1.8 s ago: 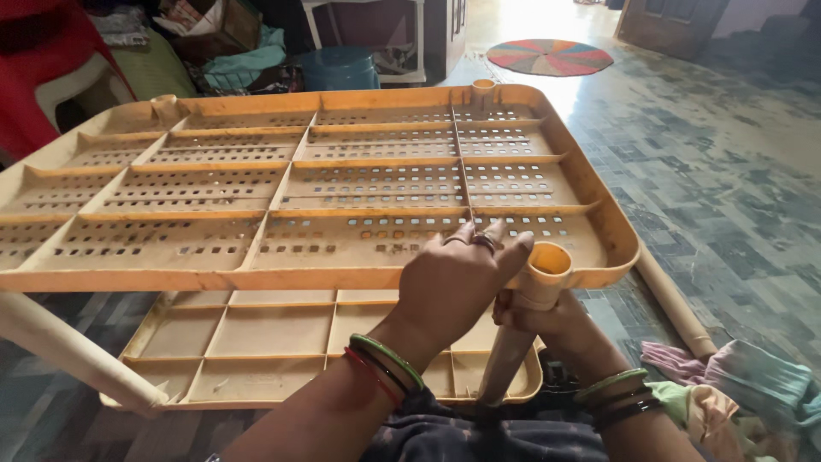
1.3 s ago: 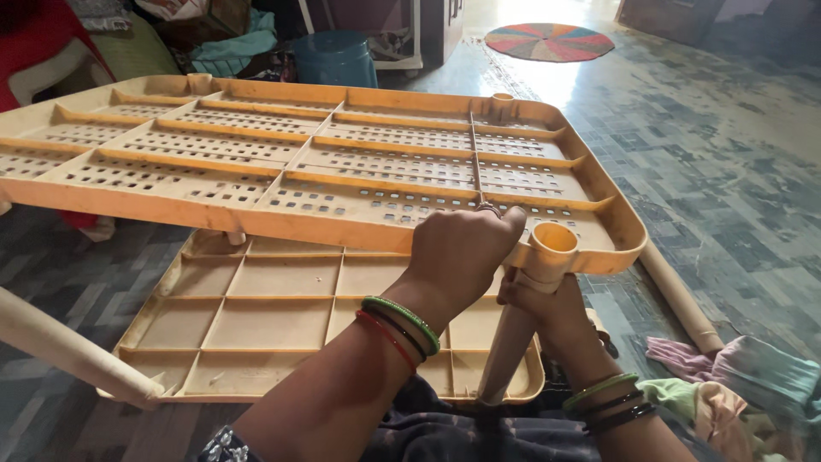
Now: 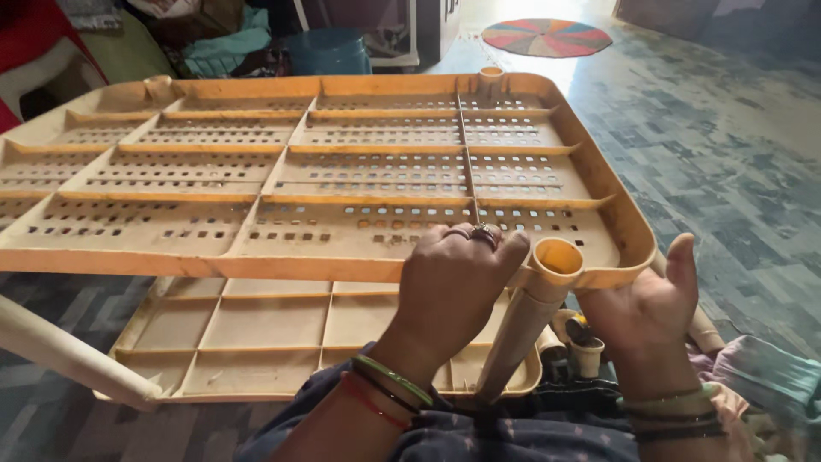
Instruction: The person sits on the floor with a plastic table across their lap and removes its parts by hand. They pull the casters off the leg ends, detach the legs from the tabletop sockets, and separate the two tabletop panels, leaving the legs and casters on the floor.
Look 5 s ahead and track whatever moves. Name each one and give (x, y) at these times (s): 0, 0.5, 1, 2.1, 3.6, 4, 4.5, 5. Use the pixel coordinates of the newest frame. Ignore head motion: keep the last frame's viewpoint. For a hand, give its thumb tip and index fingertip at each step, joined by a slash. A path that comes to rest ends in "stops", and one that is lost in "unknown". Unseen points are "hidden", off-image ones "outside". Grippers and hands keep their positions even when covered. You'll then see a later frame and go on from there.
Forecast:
perforated orange plastic tabletop panel: (321, 169) (329, 170) (335, 172) (347, 189) (337, 179) (343, 178) (344, 180) (345, 187)
beige plastic tube table leg: (516, 341) (519, 348) (517, 348) (523, 338) (527, 328) stops
left hand: (496, 261)/(511, 243) (506, 266)/(515, 245) (497, 261)/(509, 243) (568, 351)/(560, 290) (564, 351)/(556, 301) (560, 347)/(531, 327) (555, 366)/(556, 294) (563, 349)/(533, 331)
right hand: (695, 227)/(601, 194) (524, 335)/(509, 276) (504, 325)/(503, 289) (508, 300)/(529, 286) (513, 312)/(538, 291) (535, 350)/(526, 299) (503, 303)/(533, 292) (538, 358)/(524, 305)

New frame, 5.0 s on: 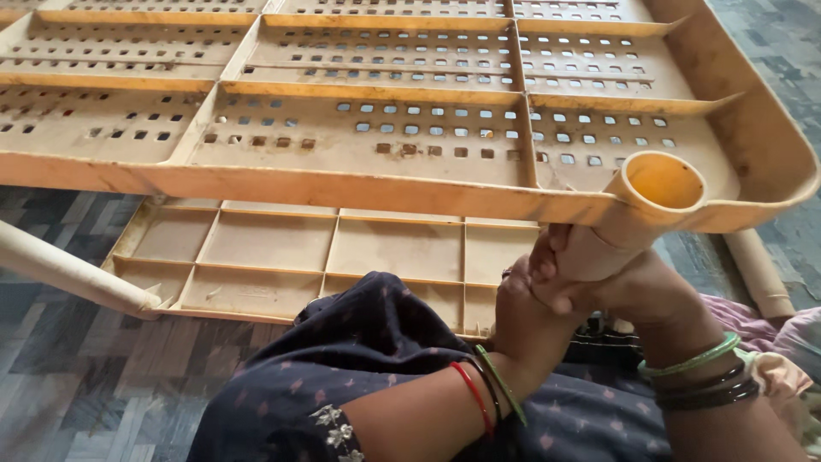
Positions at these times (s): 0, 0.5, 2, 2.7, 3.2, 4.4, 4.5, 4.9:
beige plastic tube table leg: (562, 276) (550, 283) (560, 274) (554, 275) (562, 285) (553, 285) (548, 286) (559, 283)
left hand: (594, 294)/(560, 269) (572, 299)/(587, 275) (541, 259)/(561, 249) (572, 299)/(589, 269) (584, 293)/(549, 273) (569, 297)/(546, 269) (569, 314)/(552, 260) (591, 307)/(624, 263)
right hand: (565, 306)/(558, 239) (515, 259)/(573, 241) (528, 288)/(544, 247) (516, 258)/(574, 241) (550, 314)/(554, 252) (545, 329)/(535, 277) (536, 323)/(527, 272) (532, 253)/(585, 230)

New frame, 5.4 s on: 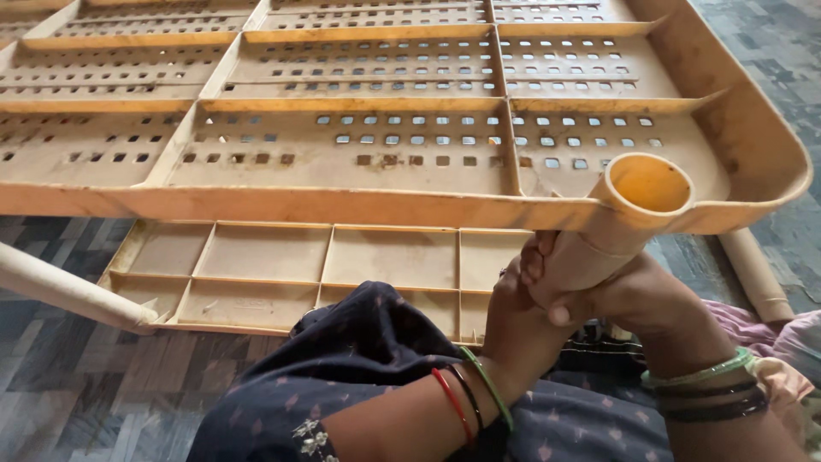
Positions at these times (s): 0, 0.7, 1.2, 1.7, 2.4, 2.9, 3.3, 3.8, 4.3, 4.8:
perforated orange plastic tabletop panel: (327, 77) (332, 76) (329, 77) (331, 75) (316, 54) (324, 58) (327, 61) (323, 56) (323, 51) (309, 50)
beige plastic tube table leg: (554, 282) (556, 287) (555, 286) (555, 281) (557, 268) (561, 274) (569, 266) (563, 264) (558, 274) (554, 276)
left hand: (589, 302)/(565, 264) (582, 315)/(594, 250) (585, 286)/(548, 270) (571, 318)/(584, 291) (599, 275)/(554, 247) (597, 290)/(610, 229) (568, 223)/(596, 201) (588, 302)/(539, 239) (597, 288)/(596, 220) (601, 277)/(610, 243)
right hand: (558, 311)/(546, 254) (529, 255)/(591, 233) (568, 320)/(550, 248) (533, 262)/(612, 220) (578, 273)/(567, 213) (539, 234)/(592, 213) (551, 246)/(576, 218) (555, 256)/(562, 216) (511, 291)/(557, 260) (520, 278)/(543, 253)

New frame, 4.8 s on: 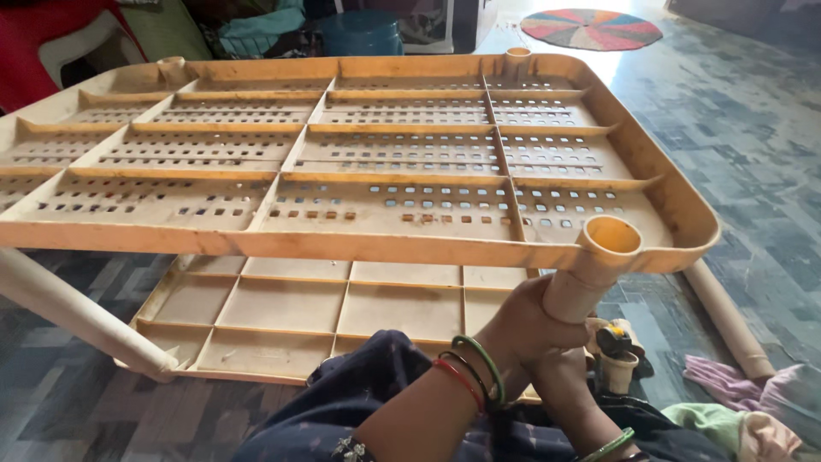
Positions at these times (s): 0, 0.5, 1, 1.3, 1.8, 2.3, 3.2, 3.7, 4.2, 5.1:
perforated orange plastic tabletop panel: (340, 148) (330, 157) (330, 157) (335, 158) (333, 158) (335, 157) (330, 159) (331, 164) stops
left hand: (588, 328)/(593, 300) (606, 316)/(566, 294) (601, 316)/(598, 292) (614, 298)/(578, 278) (539, 280)/(553, 272) (584, 315)/(578, 284) (525, 318)/(557, 312) (559, 283)/(585, 283) (527, 303)/(550, 287) (571, 343)/(562, 309)
right hand: (519, 335)/(537, 312) (522, 338)/(517, 319) (520, 330)/(539, 304) (534, 333)/(525, 308) (546, 330)/(563, 289) (539, 275)/(569, 267) (571, 329)/(552, 284) (536, 297)/(578, 273) (548, 315)/(551, 277) (534, 302)/(560, 289)

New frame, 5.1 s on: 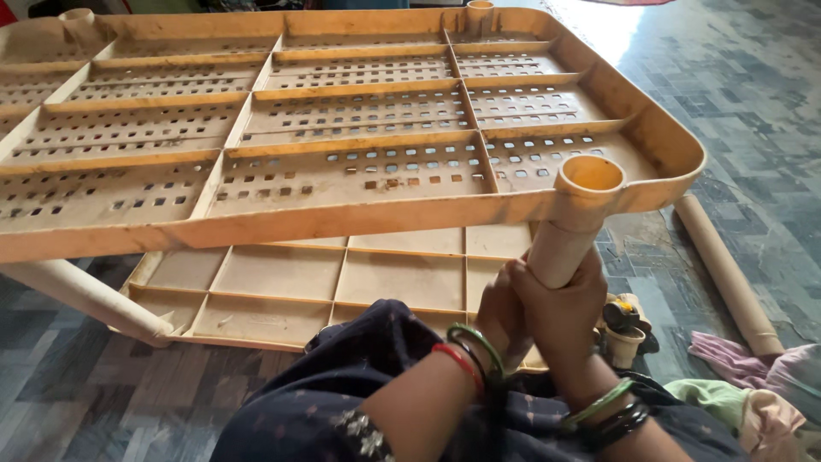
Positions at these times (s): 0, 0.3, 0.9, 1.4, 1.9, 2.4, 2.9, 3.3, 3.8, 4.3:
perforated orange plastic tabletop panel: (298, 118) (304, 95) (426, 93) (411, 82) (409, 74) (421, 78) (414, 85) (402, 104) (394, 107) (398, 98)
beige plastic tube table leg: (536, 293) (555, 268) (540, 275) (524, 287) (522, 300) (508, 319) (463, 329) (453, 339) (447, 328) (457, 340)
left hand: (551, 303)/(544, 269) (519, 264)/(544, 267) (534, 260)/(525, 276) (554, 293)/(516, 275) (526, 328)/(514, 282) (524, 348)/(507, 292) (468, 375)/(459, 305) (462, 374)/(463, 289) (490, 311)/(489, 260) (532, 308)/(527, 258)
right hand: (510, 260)/(537, 247) (539, 261)/(533, 215) (546, 240)/(550, 221) (540, 241)/(544, 225) (549, 238)/(550, 224) (590, 220)/(580, 194) (604, 242)/(579, 222) (587, 270)/(601, 237) (616, 225)/(647, 179) (610, 266)/(663, 236)

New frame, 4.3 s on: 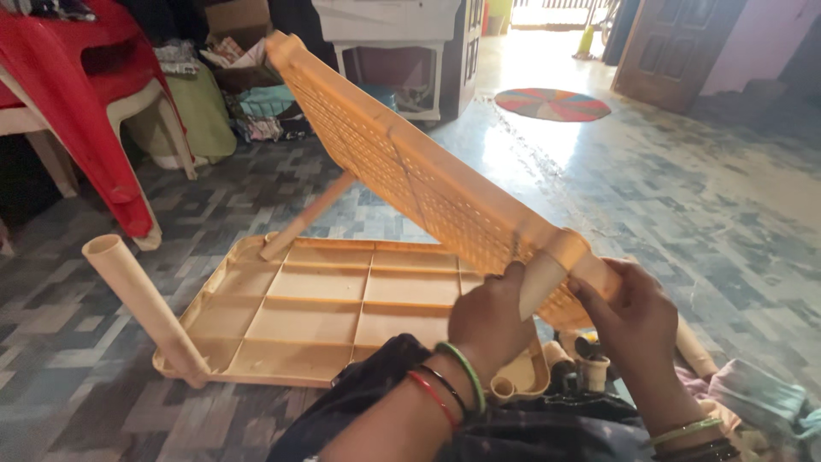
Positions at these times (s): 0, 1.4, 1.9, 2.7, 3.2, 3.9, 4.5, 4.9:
perforated orange plastic tabletop panel: (430, 180) (465, 212) (448, 198) (440, 198) (438, 203) (446, 206) (447, 201) (446, 196)
beige plastic tube table leg: (472, 344) (394, 315) (408, 347) (401, 372) (411, 378) (402, 369) (422, 363) (408, 359)
left hand: (524, 317)/(517, 282) (487, 251)/(482, 236) (488, 320)/(498, 317) (483, 319)/(479, 286) (495, 342)/(493, 305) (475, 311)/(475, 271) (501, 326)/(490, 289) (494, 312)/(499, 255)
right hand: (572, 284)/(603, 265) (561, 264)/(574, 258) (551, 309)/(563, 304) (544, 322)/(555, 313) (542, 338)/(552, 330) (547, 317)/(556, 312) (557, 309)/(567, 304) (555, 294)/(567, 296)

